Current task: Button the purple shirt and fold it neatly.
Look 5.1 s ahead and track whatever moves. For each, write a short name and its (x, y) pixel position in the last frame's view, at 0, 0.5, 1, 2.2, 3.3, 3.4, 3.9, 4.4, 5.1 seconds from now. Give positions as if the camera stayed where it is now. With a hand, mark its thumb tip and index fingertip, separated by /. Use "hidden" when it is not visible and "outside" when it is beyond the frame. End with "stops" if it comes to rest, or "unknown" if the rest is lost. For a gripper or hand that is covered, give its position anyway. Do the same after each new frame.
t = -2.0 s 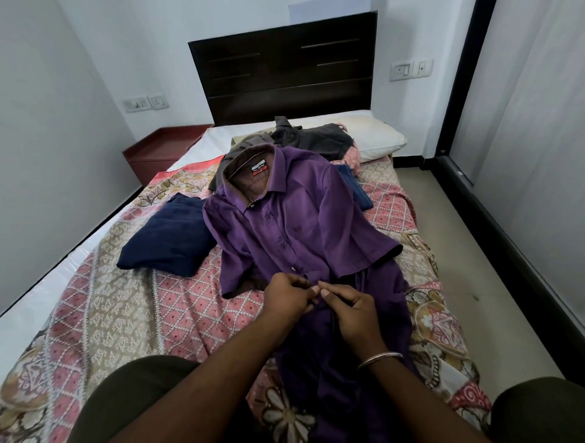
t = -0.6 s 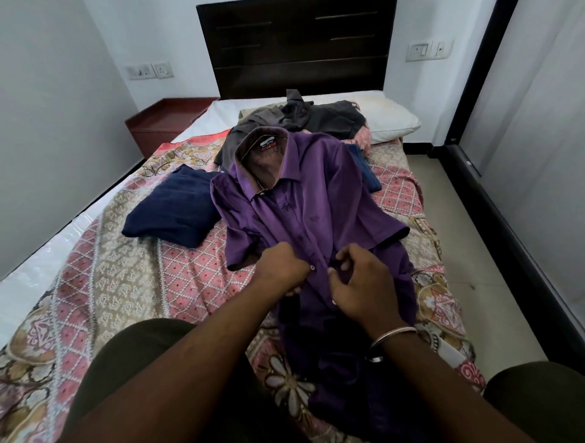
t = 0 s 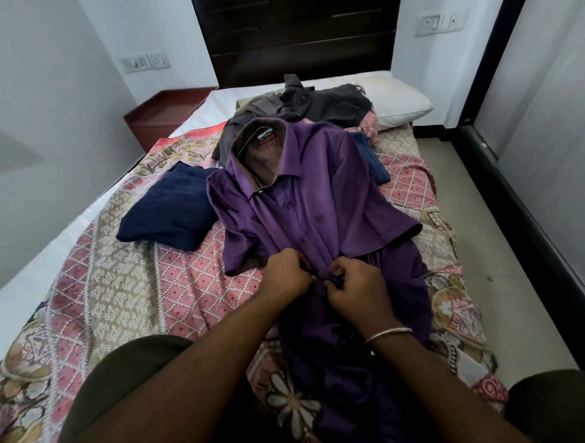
purple short-sleeved shirt: (322, 267) (322, 261) (327, 253) (325, 252) (324, 265) (326, 271) (319, 285) (318, 267) (322, 267)
left hand: (311, 277)/(309, 271) (310, 274)/(297, 271) (317, 265)/(317, 271) (319, 259)/(320, 260) (312, 290)/(317, 293) (313, 278)/(312, 284) (289, 291)/(288, 296) (283, 267)/(271, 257) (296, 274)/(285, 269)
right hand: (327, 282)/(331, 274) (323, 272)/(322, 272) (329, 258)/(332, 258) (325, 263)/(323, 256) (335, 314)/(337, 298) (335, 324)/(339, 310) (324, 328)/(347, 316) (292, 292)/(308, 284) (315, 284)/(314, 285)

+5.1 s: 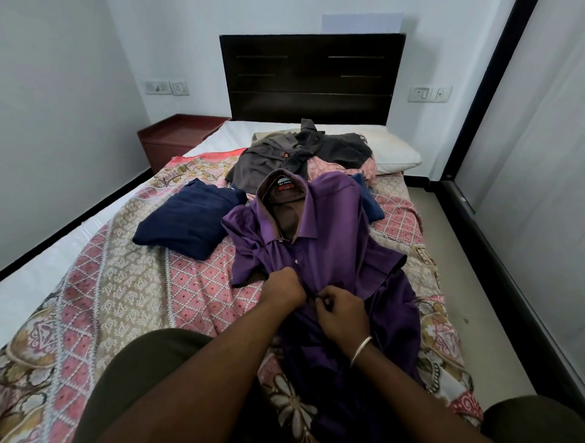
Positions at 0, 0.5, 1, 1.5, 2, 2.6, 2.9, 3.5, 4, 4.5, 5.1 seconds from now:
purple short-sleeved shirt: (324, 285) (331, 295) (331, 294) (331, 295) (329, 294) (329, 298) (328, 302) (330, 303) (330, 302) (329, 314) (338, 306)
left hand: (301, 289)/(290, 284) (318, 281)/(319, 288) (320, 282)/(323, 288) (323, 282)/(326, 287) (325, 279)/(325, 280) (328, 278)/(330, 283) (321, 286)/(327, 290) (318, 297)/(323, 298) (322, 306)/(319, 307) (300, 302)/(300, 307) (301, 269)/(304, 257)
right hand: (317, 299)/(316, 300) (335, 283)/(336, 285) (329, 284)/(327, 279) (332, 285)/(325, 281) (333, 285)/(329, 274) (331, 287)/(330, 277) (330, 288)/(328, 283) (334, 291)/(329, 292) (338, 337)/(341, 319) (325, 355)/(339, 340) (325, 271)/(313, 256)

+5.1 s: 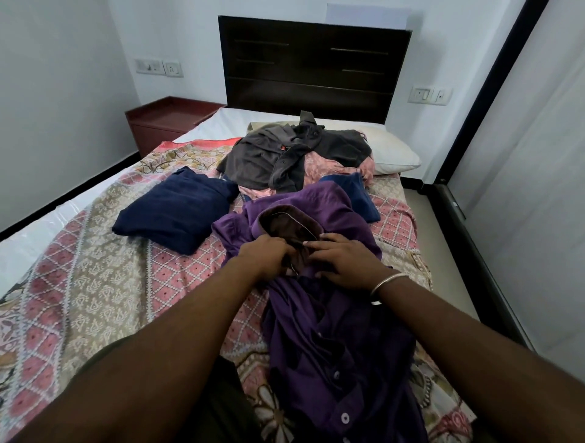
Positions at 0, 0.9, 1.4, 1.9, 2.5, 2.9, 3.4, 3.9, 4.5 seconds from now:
purple short-sleeved shirt: (329, 311) (319, 299) (315, 311) (317, 310) (315, 314) (314, 313) (316, 315) stops
left hand: (293, 270)/(296, 258) (297, 246)/(303, 243) (303, 281)/(295, 275) (299, 271)/(304, 274) (309, 272)/(308, 271) (307, 276)/(306, 274) (302, 279)/(305, 277) stops
right hand: (318, 274)/(306, 257) (318, 255)/(322, 248) (314, 289)/(319, 288) (319, 270)/(322, 261) (315, 280)/(321, 277) (321, 278)/(327, 284) (313, 285)/(328, 288) (311, 286)/(328, 286) (310, 286)/(319, 284)

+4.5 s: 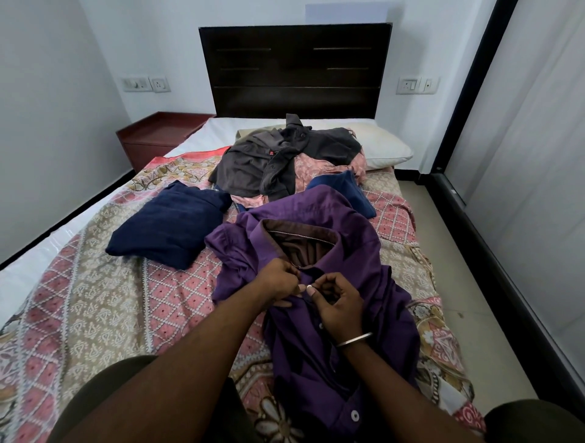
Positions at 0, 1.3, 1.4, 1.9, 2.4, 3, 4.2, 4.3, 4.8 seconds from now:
purple short-sleeved shirt: (317, 322) (318, 291) (319, 290) (322, 295) (321, 298) (322, 304) (335, 324) (335, 326) (330, 331)
left hand: (302, 285)/(303, 280) (293, 228)/(296, 231) (295, 229)/(299, 234) (304, 245)/(307, 247) (311, 253)/(319, 250) (320, 255)/(323, 256) (325, 264)/(326, 258) (317, 264)/(323, 255) (311, 269)/(311, 253)
right hand: (308, 290)/(317, 287) (308, 234)/(304, 230) (305, 236)/(301, 232) (310, 246)/(307, 239) (319, 251)/(315, 245) (328, 254)/(328, 256) (352, 263)/(346, 255) (358, 253)/(350, 258) (344, 272)/(356, 276)

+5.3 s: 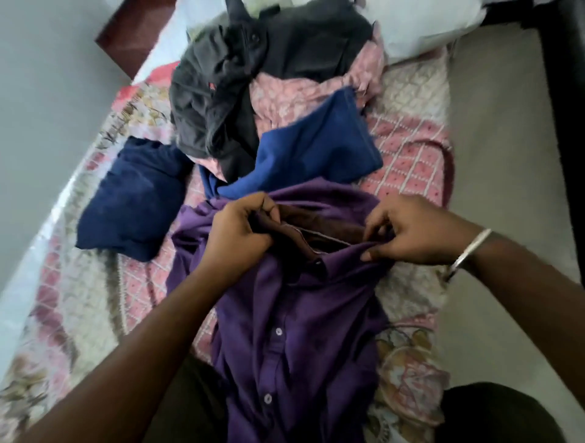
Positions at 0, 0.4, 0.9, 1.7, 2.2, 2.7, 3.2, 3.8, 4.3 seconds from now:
purple short-sleeved shirt: (291, 324) (269, 288) hidden hidden hidden hidden hidden hidden hidden
left hand: (267, 240)/(271, 225) (149, 129)/(118, 40) unknown
right hand: (358, 256)/(358, 244) (408, 14)/outside unknown

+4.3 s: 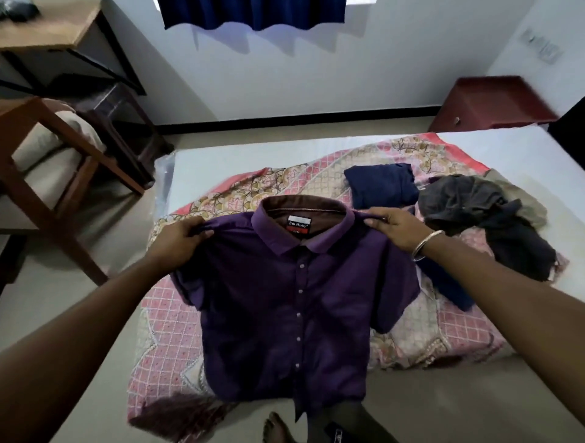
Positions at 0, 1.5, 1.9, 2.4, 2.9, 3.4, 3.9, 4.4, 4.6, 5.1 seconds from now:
purple short-sleeved shirt: (297, 306) (287, 250) (287, 245) (288, 247) (299, 238) (303, 237) (298, 243) (299, 248) (302, 248) (298, 257)
left hand: (213, 231)/(212, 233) (234, 198)/(231, 192) (239, 199)/(233, 189) (329, 228)/(331, 217) (344, 224)/(344, 212) (349, 230)/(348, 212) (351, 236)/(350, 218) (352, 236)/(350, 218) (346, 239)/(346, 235) (344, 258)/(345, 244)
right hand: (358, 219)/(353, 221) (318, 191)/(320, 188) (335, 196)/(343, 193) (367, 228)/(375, 223) (362, 232)/(369, 233) (376, 231)/(376, 226) (387, 221)/(397, 222) (371, 236)/(375, 236) (349, 270)/(354, 276) (363, 298)/(364, 307)

